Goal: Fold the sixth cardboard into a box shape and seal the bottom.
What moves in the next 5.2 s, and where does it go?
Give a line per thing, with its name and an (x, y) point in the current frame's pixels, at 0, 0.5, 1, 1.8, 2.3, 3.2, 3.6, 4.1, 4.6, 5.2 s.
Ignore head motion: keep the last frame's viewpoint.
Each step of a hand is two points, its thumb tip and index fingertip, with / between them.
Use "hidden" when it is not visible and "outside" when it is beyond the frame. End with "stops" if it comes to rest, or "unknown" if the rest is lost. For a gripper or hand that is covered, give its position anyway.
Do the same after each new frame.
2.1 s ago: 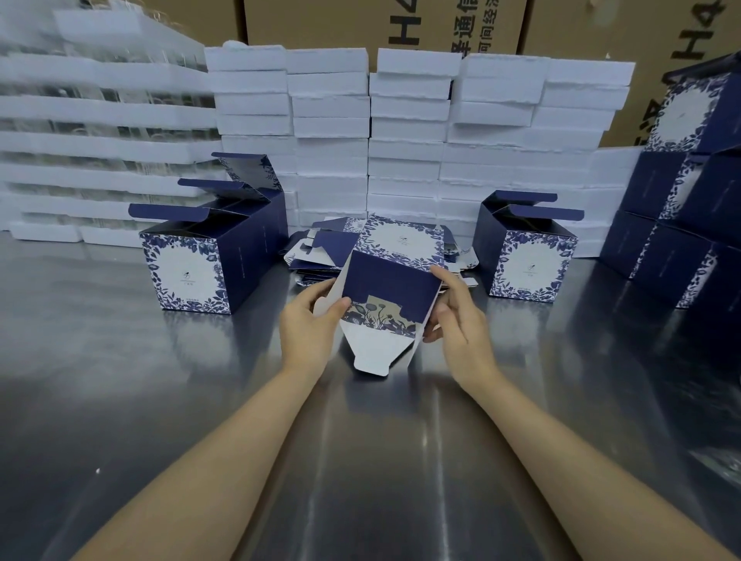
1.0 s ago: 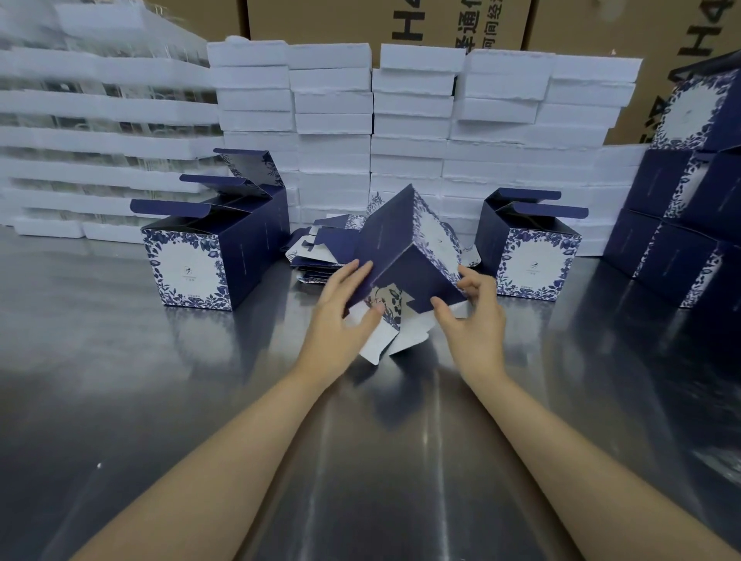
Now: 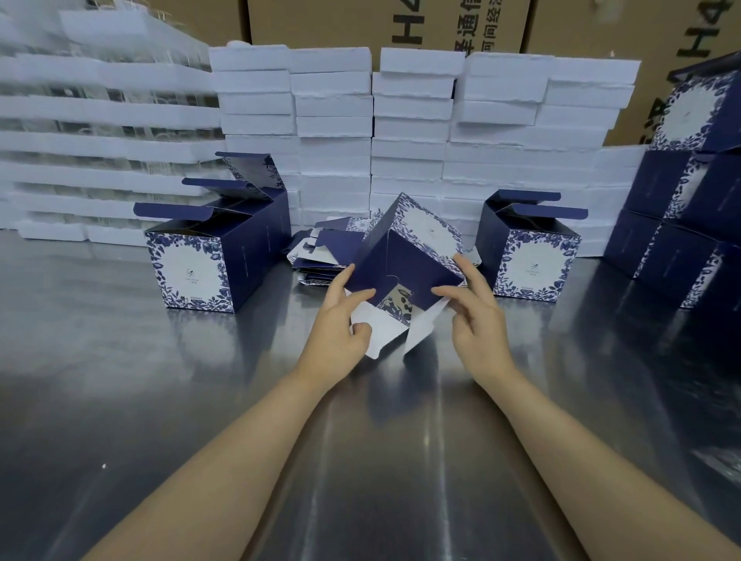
navy floral cardboard box: (404, 266) (407, 264) (418, 264) (355, 266) (348, 269) (346, 271) (373, 274) (372, 239) (378, 278) (386, 294)
left hand: (355, 325)/(376, 294) (354, 316)/(382, 315) (378, 309)/(394, 279) (350, 287)/(346, 287) (349, 293)/(294, 245) (349, 290)/(292, 245) (340, 278)/(308, 243) (331, 280)/(337, 276) (327, 278)/(327, 263) (369, 301)/(335, 246)
right hand: (462, 313)/(434, 293) (424, 310)/(430, 313) (445, 296)/(452, 295) (397, 317)/(396, 285) (406, 320)/(388, 294) (413, 321)/(389, 292) (422, 306)/(414, 273) (423, 312)/(406, 280) (415, 315)/(445, 261) (418, 297)/(440, 242)

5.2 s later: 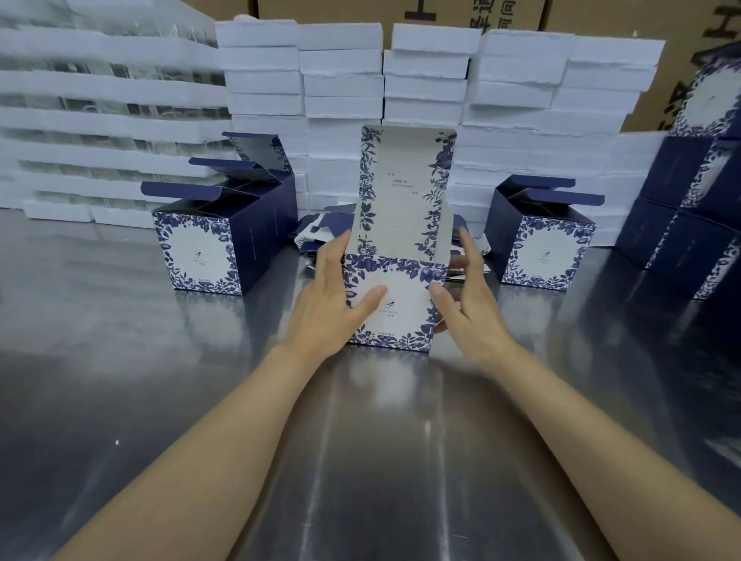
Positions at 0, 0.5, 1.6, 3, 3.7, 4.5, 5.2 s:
navy floral cardboard box: (397, 278) (401, 288) (399, 301) (407, 309) (388, 305) (388, 293) (378, 305)
left hand: (380, 285)/(347, 228) (384, 283)/(368, 238) (356, 253)/(341, 218) (345, 243)/(350, 253) (353, 262)/(319, 281) (355, 232)/(316, 184) (386, 291)/(390, 258)
right hand: (430, 281)/(455, 226) (432, 273)/(433, 260) (436, 277)/(425, 231) (449, 256)/(453, 260) (424, 276)/(453, 276) (434, 238)/(427, 224) (432, 250)/(404, 244)

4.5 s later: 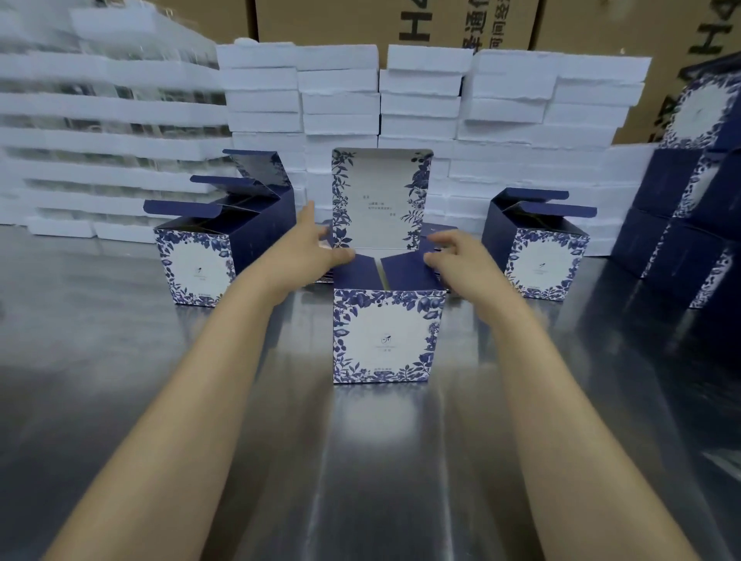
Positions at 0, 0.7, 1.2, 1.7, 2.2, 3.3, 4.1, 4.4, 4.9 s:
navy floral cardboard box: (386, 307) (374, 321) (375, 324) (378, 322) (391, 322) (371, 308) (364, 314) (368, 316) (372, 318)
left hand: (351, 248)/(314, 202) (381, 307)/(386, 273) (373, 220)/(370, 240) (378, 222)/(381, 225) (361, 212)/(362, 228) (366, 262)/(361, 257) (379, 255)/(343, 241) (383, 257)/(350, 239) (391, 260)/(360, 241)
right hand: (429, 253)/(422, 238) (427, 265)/(400, 259) (396, 227)/(389, 236) (386, 228)/(382, 237) (426, 212)/(424, 210) (398, 250)/(407, 265) (394, 267)/(378, 255) (396, 268)/(395, 268) (402, 256)/(414, 262)

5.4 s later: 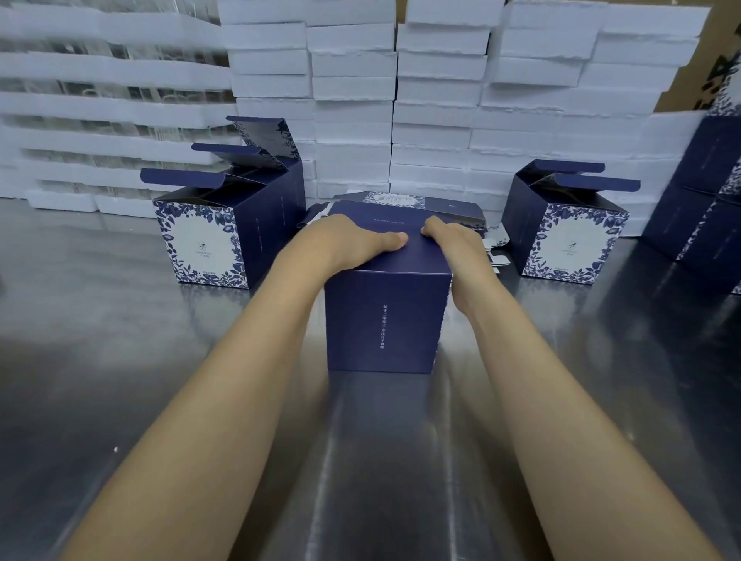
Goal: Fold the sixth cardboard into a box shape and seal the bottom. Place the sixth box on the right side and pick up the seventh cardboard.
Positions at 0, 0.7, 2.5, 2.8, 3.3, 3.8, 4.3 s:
navy floral cardboard box: (386, 301) (373, 294) (596, 270) (607, 264) stops
left hand: (403, 233)/(359, 246) (345, 228)/(352, 232) (558, 299)/(586, 272) (442, 287)/(461, 281) (389, 290)/(414, 284) (399, 286)/(402, 264) (398, 287)/(400, 262)
right hand: (424, 230)/(443, 238) (421, 228)/(432, 238) (613, 228)/(597, 218) (475, 241)/(458, 231) (413, 281)/(402, 277) (402, 261)/(400, 244) (400, 257)/(394, 239)

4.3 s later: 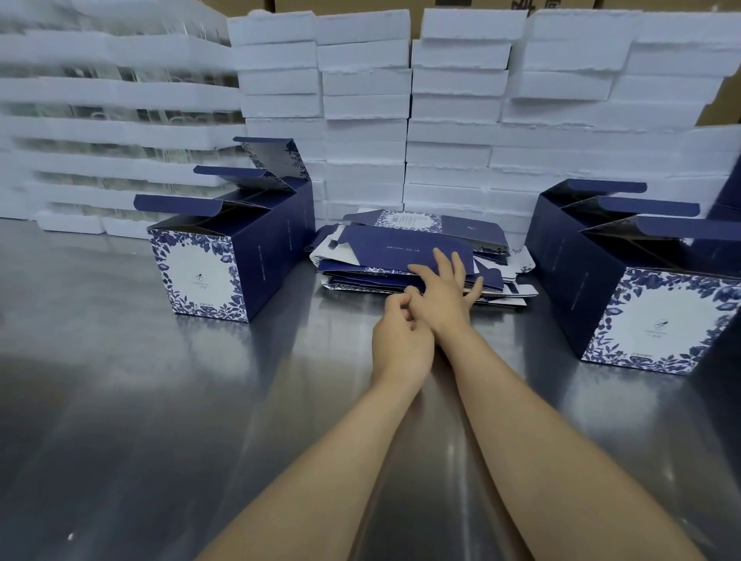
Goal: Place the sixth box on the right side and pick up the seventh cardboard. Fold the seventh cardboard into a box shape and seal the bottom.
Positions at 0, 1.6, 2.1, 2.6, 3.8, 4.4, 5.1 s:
navy floral cardboard box: (405, 249) (450, 382) (437, 393) (442, 389) (397, 279) (391, 294) (408, 268)
right hand: (415, 286)/(407, 266) (407, 281)/(423, 279) (417, 356)/(420, 328) (477, 340)/(508, 315) (449, 286)/(449, 190) (470, 293)/(428, 220) (524, 324)/(475, 228)

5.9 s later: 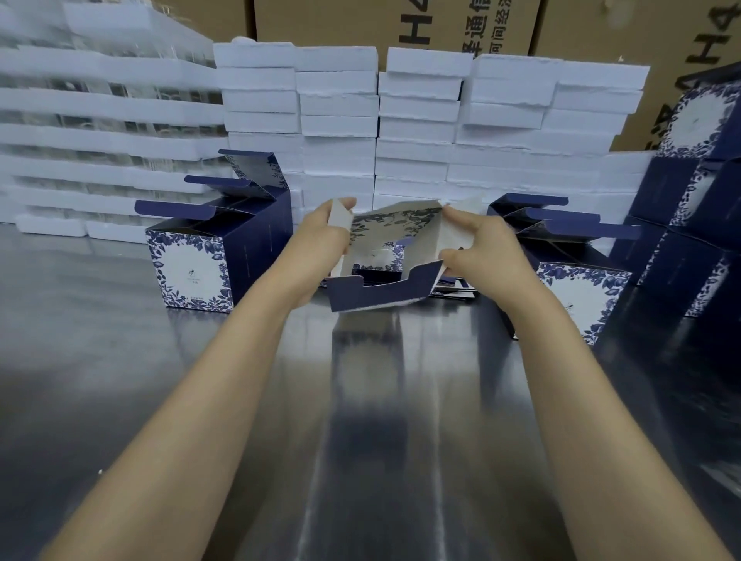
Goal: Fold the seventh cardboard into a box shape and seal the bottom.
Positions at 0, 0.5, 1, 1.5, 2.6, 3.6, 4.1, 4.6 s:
navy floral cardboard box: (388, 254) (389, 248) (395, 254) (399, 254) (413, 266) (405, 261) (417, 243) (419, 245)
left hand: (342, 244)/(361, 202) (312, 221)/(325, 196) (349, 226)/(353, 233) (390, 205)/(391, 175) (375, 262)/(402, 214) (384, 247)/(375, 202) (368, 241)/(399, 219) (370, 235)/(409, 205)
right hand: (445, 251)/(443, 198) (410, 242)/(430, 244) (411, 263)/(405, 211) (421, 271)/(418, 201) (473, 257)/(415, 219) (404, 263)/(413, 220) (415, 249)/(453, 162) (421, 244)/(446, 179)

